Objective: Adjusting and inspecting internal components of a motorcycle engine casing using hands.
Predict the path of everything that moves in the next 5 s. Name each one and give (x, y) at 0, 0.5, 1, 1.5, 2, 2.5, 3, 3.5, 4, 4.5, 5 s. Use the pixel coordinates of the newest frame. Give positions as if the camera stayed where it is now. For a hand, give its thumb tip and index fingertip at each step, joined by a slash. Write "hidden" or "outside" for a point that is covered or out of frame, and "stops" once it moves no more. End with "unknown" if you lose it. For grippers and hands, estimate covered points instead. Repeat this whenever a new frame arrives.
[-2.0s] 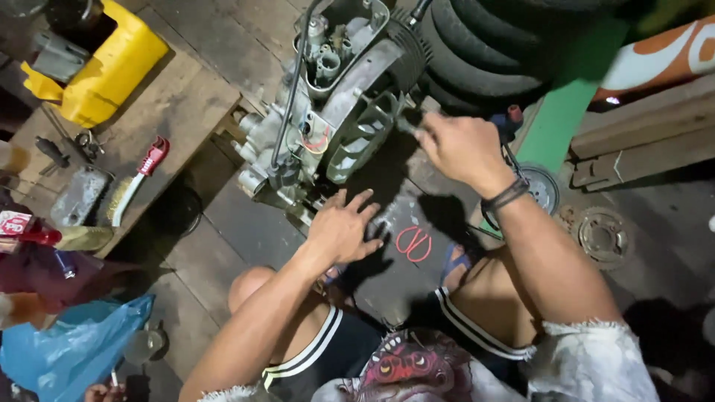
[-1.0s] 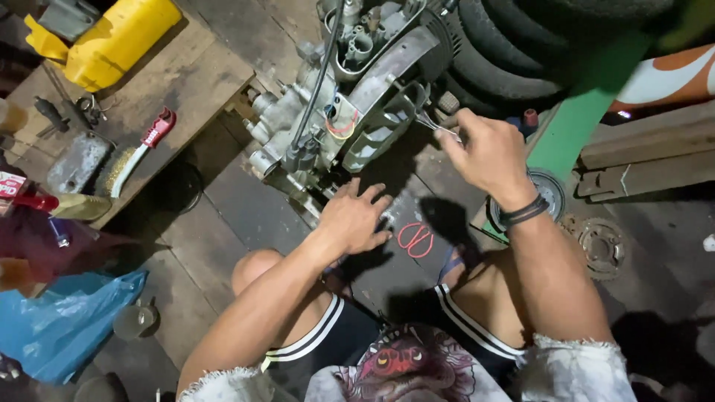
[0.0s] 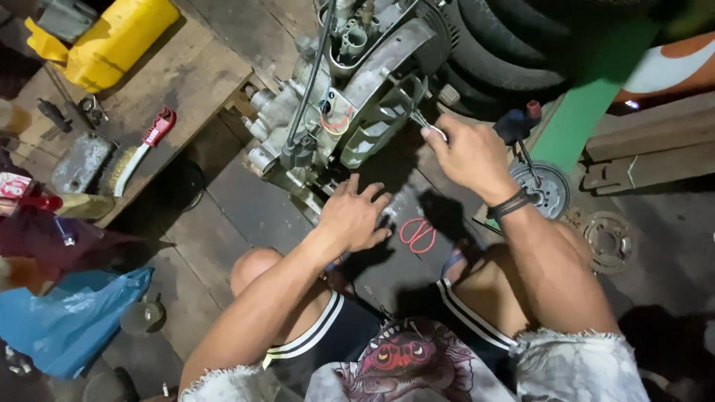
metal socket wrench: (422, 122) (387, 139) (361, 166) (430, 106) (410, 120) (378, 141) (446, 103) (405, 125) (378, 150) (391, 138) (401, 121)
finned engine flywheel: (382, 121) (379, 120) (372, 114) (379, 117) (374, 121) (368, 124) (383, 119) (376, 117) stops
right hand: (430, 134)/(439, 137) (396, 143)/(405, 152) (367, 173)/(385, 173) (447, 121)/(458, 123) (420, 131)/(437, 132) (379, 146)/(395, 148) (458, 110)/(470, 106) (414, 137)/(411, 128) (388, 159)/(386, 156) (400, 145)/(402, 145) (410, 132)/(411, 131)

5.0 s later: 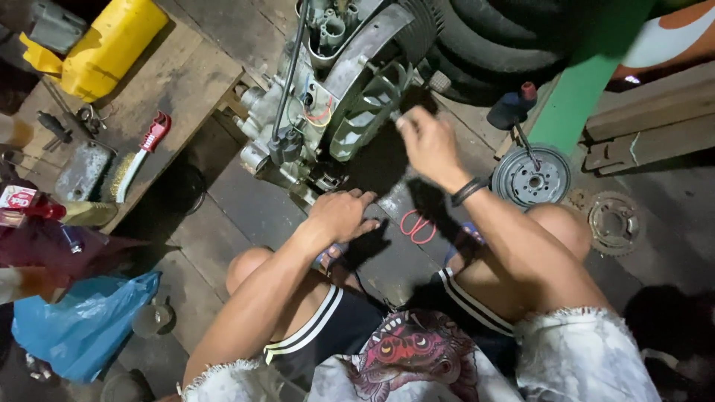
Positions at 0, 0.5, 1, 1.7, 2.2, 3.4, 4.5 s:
metal socket wrench: (394, 115) (403, 104) (384, 124) (373, 136) (388, 122) (413, 82) (414, 96)
right hand: (404, 125)/(405, 124) (411, 113)/(413, 112) (391, 136)/(392, 133) (381, 144)/(384, 140) (391, 130)/(389, 130) (423, 92)/(418, 101) (418, 100)/(418, 105)

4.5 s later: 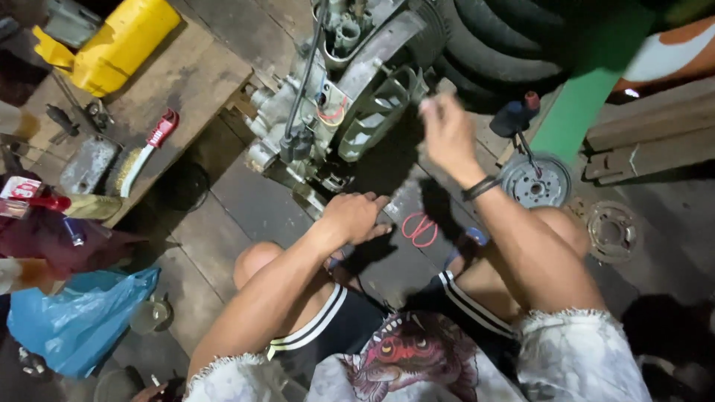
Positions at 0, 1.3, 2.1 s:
metal socket wrench: (422, 103) (424, 114) (400, 129)
right hand: (426, 107)/(426, 112) (429, 122)/(427, 125) (404, 138)/(406, 138)

